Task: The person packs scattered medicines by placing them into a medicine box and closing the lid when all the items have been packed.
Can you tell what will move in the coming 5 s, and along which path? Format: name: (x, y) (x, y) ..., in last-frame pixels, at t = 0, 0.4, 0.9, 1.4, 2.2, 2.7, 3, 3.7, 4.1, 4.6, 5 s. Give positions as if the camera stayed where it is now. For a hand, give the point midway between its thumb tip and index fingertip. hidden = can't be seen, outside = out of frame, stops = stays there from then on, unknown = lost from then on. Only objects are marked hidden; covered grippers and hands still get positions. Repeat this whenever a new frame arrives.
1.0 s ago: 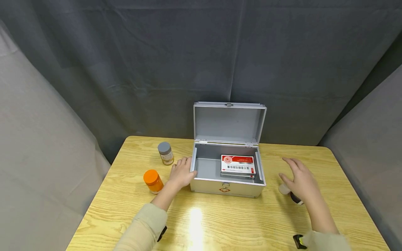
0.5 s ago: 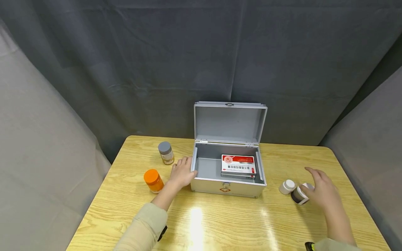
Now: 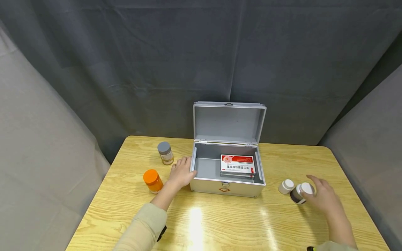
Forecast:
dark medicine bottle with white cap: (301, 193) (301, 193) (300, 193) (301, 193) (302, 194) (310, 187) (312, 182) (297, 169) (285, 164) (270, 161) (258, 164)
right hand: (306, 181) (305, 184) (305, 186) (305, 185) (308, 186) (318, 182) (318, 177) (303, 166) (292, 161) (278, 157) (265, 159)

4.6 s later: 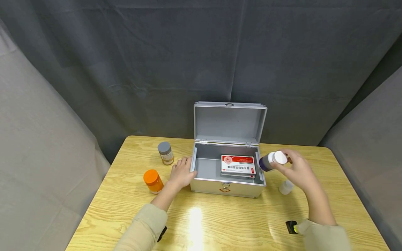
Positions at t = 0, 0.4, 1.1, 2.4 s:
dark medicine bottle with white cap: (272, 161) (259, 164) (250, 169) (246, 174)
right hand: (279, 158) (265, 160) (255, 165) (249, 173)

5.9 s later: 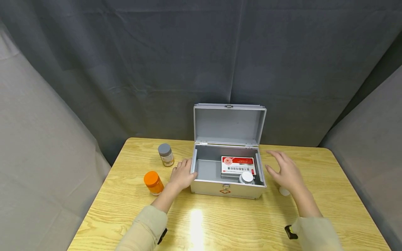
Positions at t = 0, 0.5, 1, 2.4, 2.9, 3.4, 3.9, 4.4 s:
small white pill bottle: (285, 190) (285, 190) (285, 190) (285, 188) (286, 189) (286, 187) (287, 176) (281, 165)
right hand: (271, 158) (283, 162) (288, 173) (288, 183) (288, 184) (289, 181) (289, 171) (283, 161)

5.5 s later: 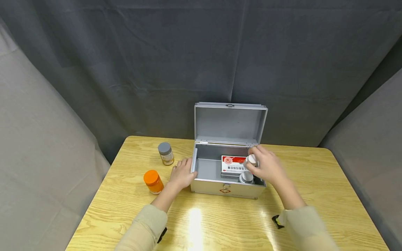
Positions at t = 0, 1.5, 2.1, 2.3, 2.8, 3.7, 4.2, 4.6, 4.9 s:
small white pill bottle: (251, 162) (236, 170) (234, 173) (233, 174) (233, 176) stops
right hand: (252, 158) (237, 168) (237, 172) (236, 174) (236, 175) (236, 176) (235, 176) (235, 166) (244, 154)

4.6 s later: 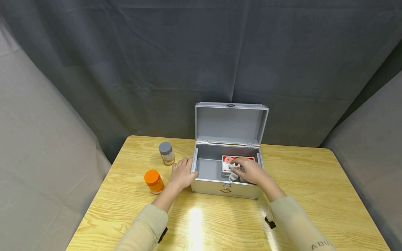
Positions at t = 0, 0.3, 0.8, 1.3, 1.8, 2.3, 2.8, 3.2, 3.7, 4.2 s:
left hand: (201, 163) (202, 163) (202, 163) (202, 163) (201, 163) (201, 163) (196, 157) (185, 159) (171, 168) (165, 174)
right hand: (236, 166) (245, 154) (264, 154) (265, 163) stops

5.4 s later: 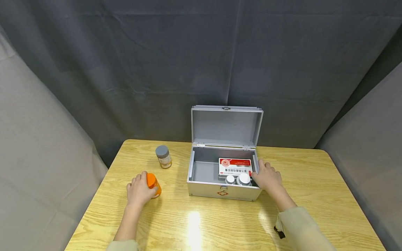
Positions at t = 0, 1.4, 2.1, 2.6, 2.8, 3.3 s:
orange medicine bottle: (153, 185) (161, 180) (171, 165) (178, 156) (182, 153) (194, 148)
left hand: (159, 178) (170, 172) (179, 160) (186, 152) (189, 148) (202, 144)

